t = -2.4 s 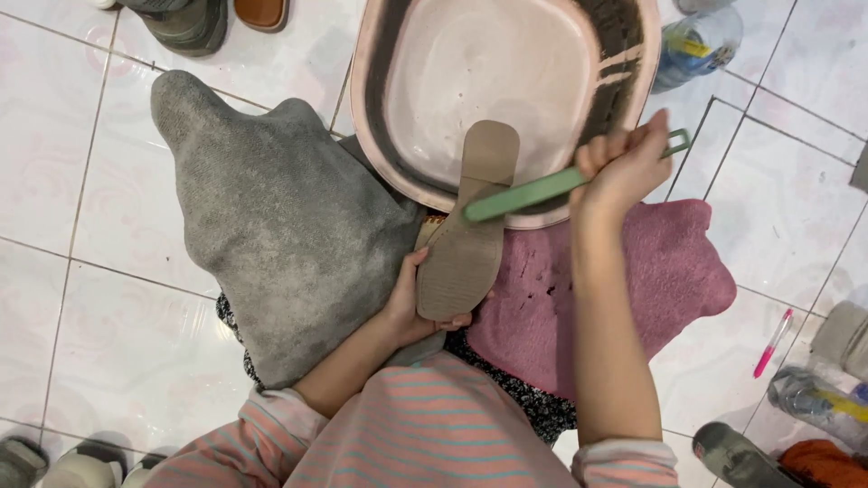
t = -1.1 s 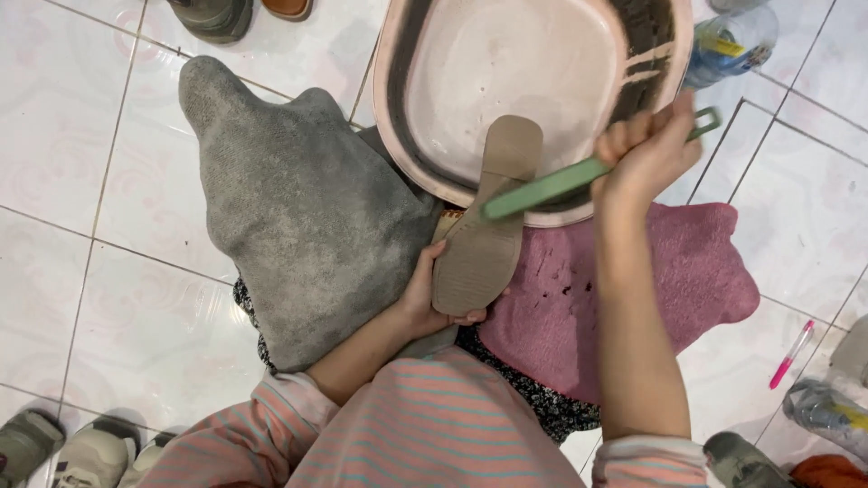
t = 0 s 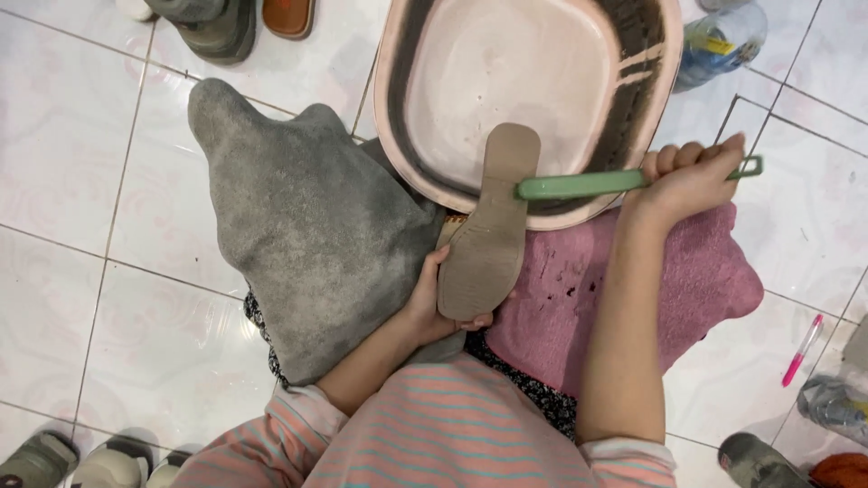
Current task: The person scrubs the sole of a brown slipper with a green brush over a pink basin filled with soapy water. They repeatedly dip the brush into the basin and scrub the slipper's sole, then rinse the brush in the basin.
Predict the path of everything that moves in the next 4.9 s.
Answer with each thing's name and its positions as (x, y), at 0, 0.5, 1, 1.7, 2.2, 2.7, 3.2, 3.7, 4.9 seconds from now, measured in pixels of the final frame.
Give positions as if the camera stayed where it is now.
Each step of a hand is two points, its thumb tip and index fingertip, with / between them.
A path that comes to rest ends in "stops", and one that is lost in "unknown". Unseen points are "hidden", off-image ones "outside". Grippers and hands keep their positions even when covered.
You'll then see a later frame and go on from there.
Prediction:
green scrub brush: (637, 179) (590, 217) (628, 197) (627, 187) (601, 211) (640, 200) (584, 204) (602, 192) (611, 172)
right hand: (719, 133)/(691, 179) (697, 162)/(665, 208) (701, 163)/(681, 198) (701, 144)/(679, 179) (691, 153)/(672, 195) (711, 153)/(691, 190) (683, 142)/(657, 180) (680, 127)/(655, 176) (670, 107)/(657, 152)

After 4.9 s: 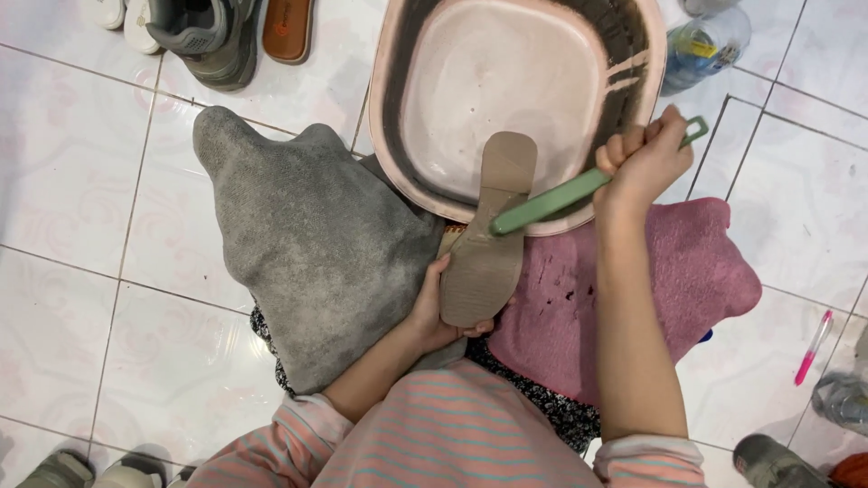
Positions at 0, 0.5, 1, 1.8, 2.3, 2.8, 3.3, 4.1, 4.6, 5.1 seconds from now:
green scrub brush: (599, 178) (558, 194) (573, 214) (590, 182) (619, 185) (590, 212) (562, 283) (539, 262) (543, 270) (547, 241)
right hand: (653, 112)/(643, 156) (638, 121)/(622, 166) (650, 135)/(629, 182) (659, 113)/(640, 160) (688, 133)/(672, 165) (680, 172)/(646, 210) (587, 332)/(585, 294) (532, 283)/(530, 236) (537, 281)/(529, 256) (541, 268)/(535, 243)

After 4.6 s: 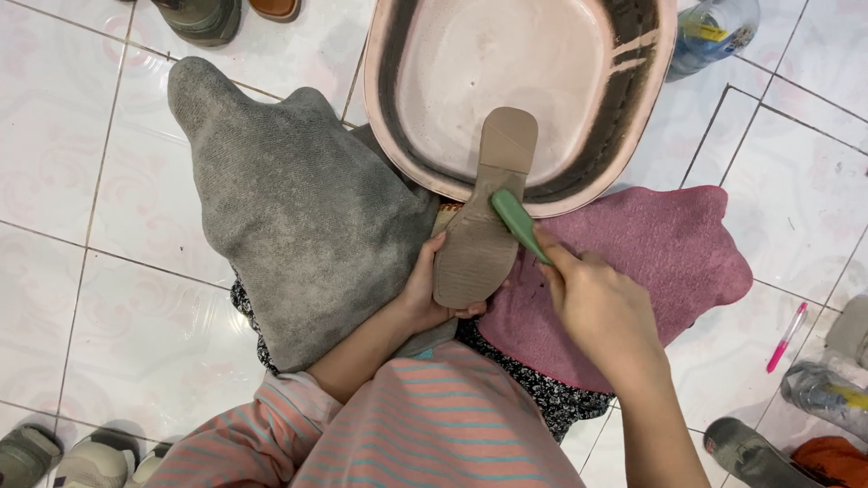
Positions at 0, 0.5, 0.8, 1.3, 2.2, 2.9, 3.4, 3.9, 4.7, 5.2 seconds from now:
green scrub brush: (545, 252) (551, 222) (547, 250) (571, 236) (596, 218) (610, 222) (625, 225) (633, 226) (632, 214) (637, 208)
right hand: (540, 263)/(531, 237) (545, 249)/(538, 224) (544, 258)/(534, 235) (574, 237)/(550, 220) (583, 229)/(566, 245) (587, 240)/(572, 257) (616, 232)/(567, 272) (622, 234)/(562, 281) (652, 236)/(570, 215) (650, 230)/(581, 199)

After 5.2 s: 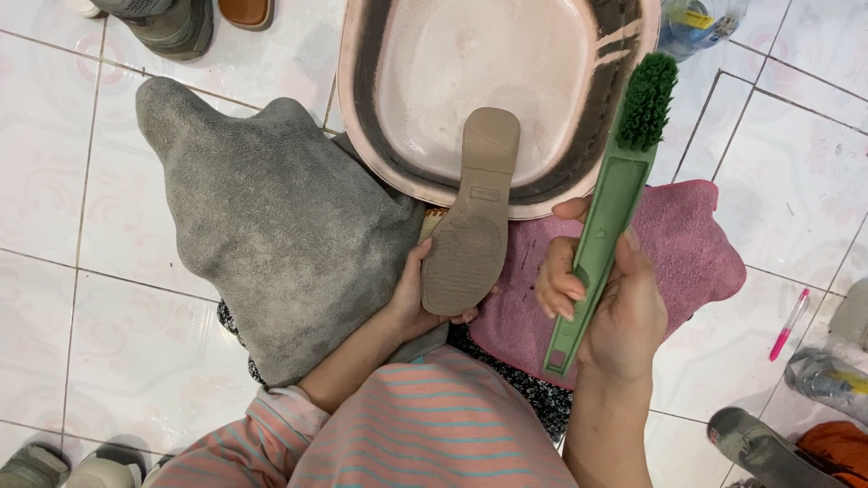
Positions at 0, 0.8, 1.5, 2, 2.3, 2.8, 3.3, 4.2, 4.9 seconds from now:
green scrub brush: (612, 214) (586, 211) (524, 194) (509, 193) (510, 202) (529, 183) (534, 178) (551, 203) (553, 210)
right hand: (625, 237)/(556, 206) (557, 252)/(562, 216) (513, 206)/(528, 164) (506, 181)/(519, 154) (507, 188)/(517, 164) (519, 182)/(534, 160) (509, 187)/(521, 167) (543, 201)/(527, 186) (552, 220)/(528, 196)

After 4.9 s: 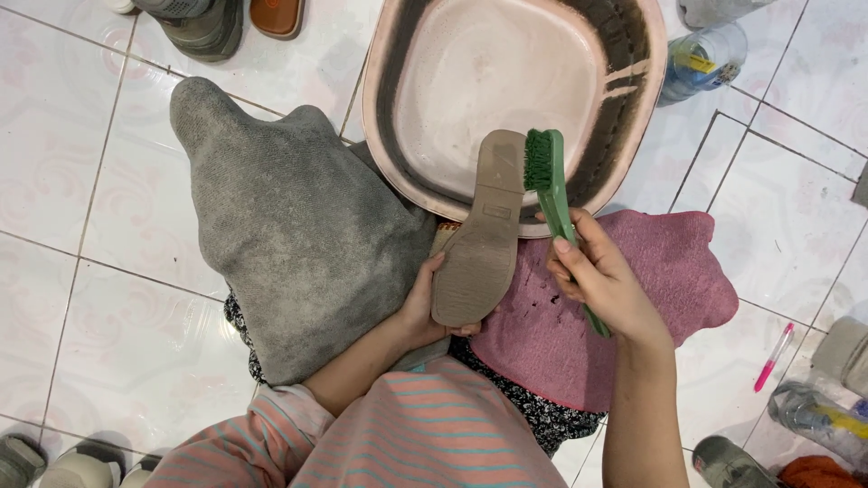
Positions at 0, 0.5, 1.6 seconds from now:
green scrub brush: (563, 232) (560, 228) (540, 208)
right hand: (562, 241)/(540, 217) (562, 233)/(542, 209) (533, 210)/(534, 187)

